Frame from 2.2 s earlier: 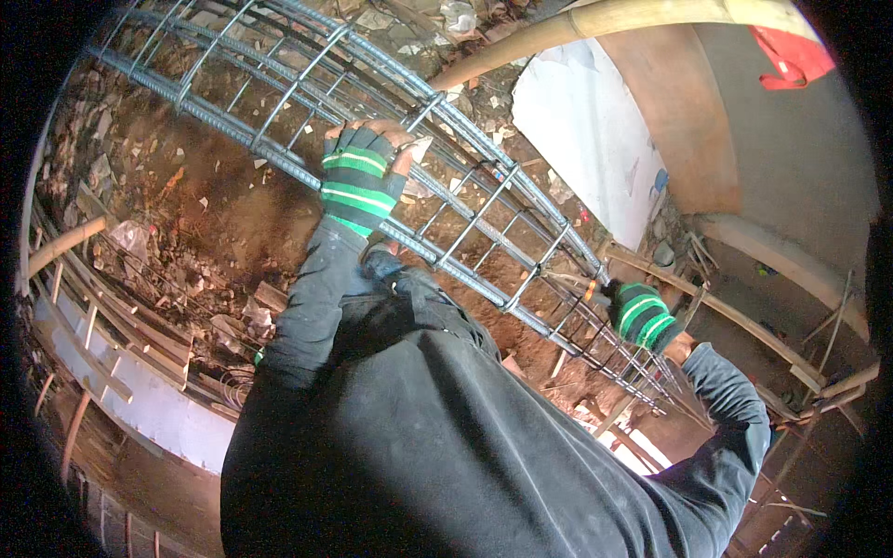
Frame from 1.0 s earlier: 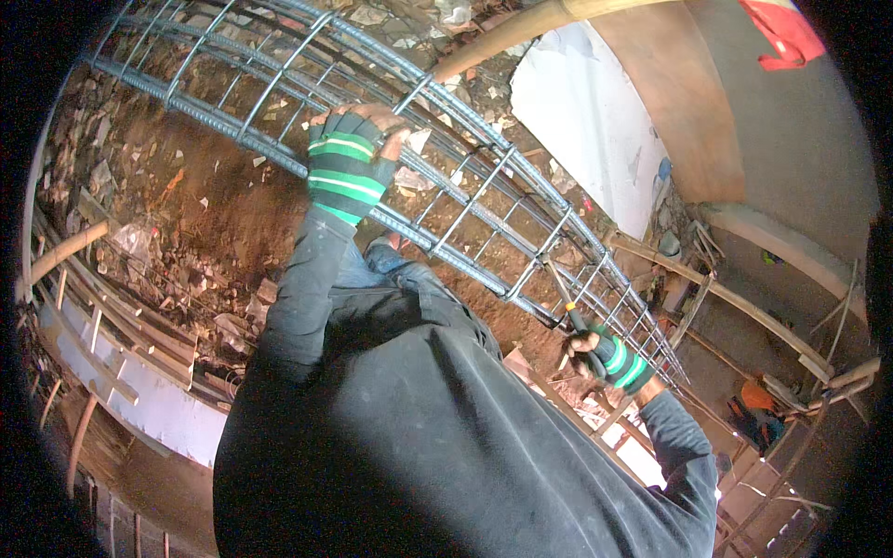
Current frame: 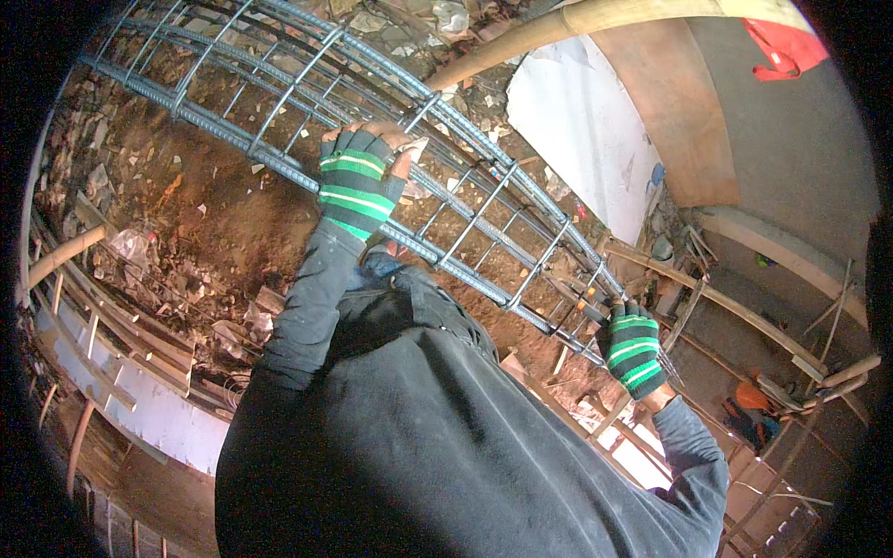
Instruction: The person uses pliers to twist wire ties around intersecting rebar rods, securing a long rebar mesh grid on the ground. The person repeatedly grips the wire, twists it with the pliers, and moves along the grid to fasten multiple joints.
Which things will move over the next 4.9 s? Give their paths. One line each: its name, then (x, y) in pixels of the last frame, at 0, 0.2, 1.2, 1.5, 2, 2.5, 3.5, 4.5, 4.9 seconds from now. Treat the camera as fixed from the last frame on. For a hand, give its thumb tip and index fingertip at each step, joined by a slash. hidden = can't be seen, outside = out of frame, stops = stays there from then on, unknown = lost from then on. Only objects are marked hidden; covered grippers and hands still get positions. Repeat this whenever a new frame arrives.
metal pliers with orange and black handles: (578, 300) (576, 301) (558, 310) (557, 310) (553, 314) (561, 305) (624, 332) (619, 338) (619, 338)
left hand: (410, 155)/(410, 142) (412, 155)/(411, 143) (523, 310)/(530, 303) (524, 316)/(532, 310) (525, 321)/(531, 315) (509, 302)/(526, 293) (563, 347)/(553, 319) (522, 396)/(523, 389) (536, 403)/(538, 392)
right hand: (602, 334)/(614, 305) (589, 335)/(591, 329) (563, 339)/(552, 349) (559, 342)/(558, 342) (557, 346)/(559, 343) (552, 339)/(547, 338) (608, 343)/(615, 350) (546, 393)/(536, 378) (555, 393)/(548, 383)

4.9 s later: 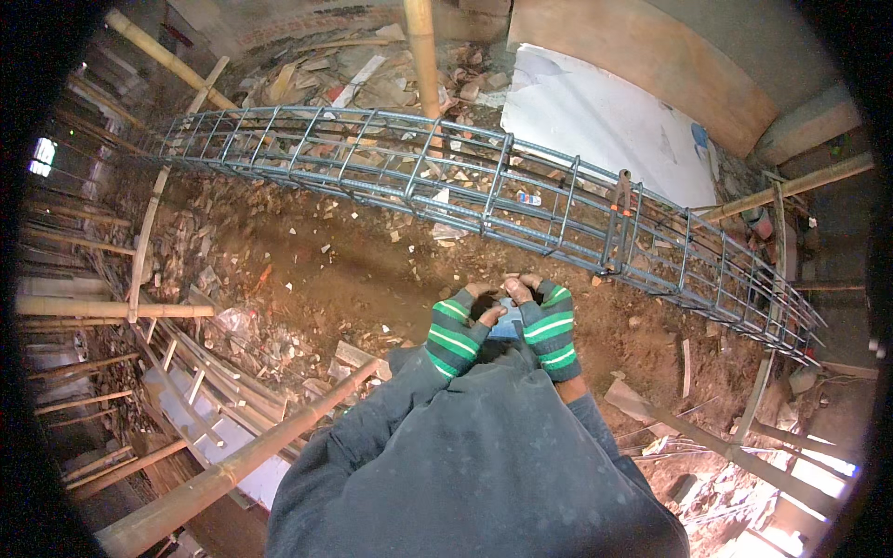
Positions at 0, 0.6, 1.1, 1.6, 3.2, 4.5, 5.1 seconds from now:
thin wire tie: (500, 289) (568, 298) (564, 307) hidden (534, 264) (532, 260) (540, 256)
left hand: (499, 310)/(494, 293) (567, 306)/(562, 313) (568, 321)/(566, 320) (518, 259)/(512, 250) (522, 254)/(522, 258) (536, 264)/(531, 266) (543, 265)/(532, 264)
right hand: (512, 285)/(508, 281) (578, 286)/(573, 279) (580, 298)/(569, 294) (561, 264)/(566, 264) (539, 265)/(537, 264) (522, 289)/(521, 289) (604, 229)/(633, 207)

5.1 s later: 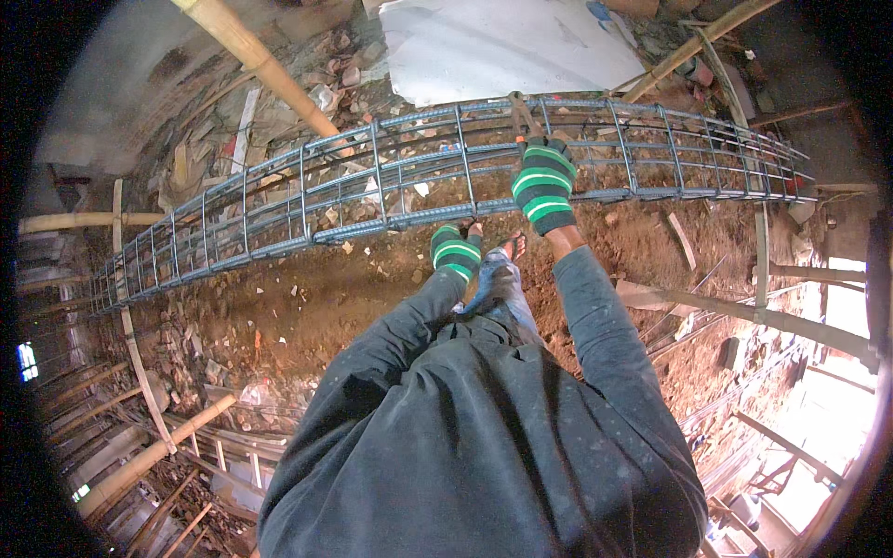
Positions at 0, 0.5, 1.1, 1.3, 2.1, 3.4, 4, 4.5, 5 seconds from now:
metal pliers with orange and black handles: (529, 131) (504, 267) (477, 249) (478, 249) (475, 240) (476, 262) (479, 261) (468, 250) (468, 260)
thin wire tie: (473, 216) (473, 220) (468, 217) (471, 217) (465, 215) (457, 218) (457, 215) (453, 220) (450, 221)
left hand: (479, 225)/(469, 227) (464, 225)/(458, 229) (464, 228)/(452, 226) (468, 229)/(457, 228) (495, 231)/(497, 253) (435, 249)/(429, 218) (491, 268)/(490, 275) (490, 243)/(489, 264) (492, 264)/(490, 274)
right hand: (523, 163)/(543, 126) (493, 281)/(497, 275) (474, 277)/(482, 279) (476, 271)/(482, 269) (480, 294)/(492, 285) (472, 282)/(476, 300) (481, 282)/(467, 294) (485, 302)/(495, 287) (459, 310)/(459, 300)

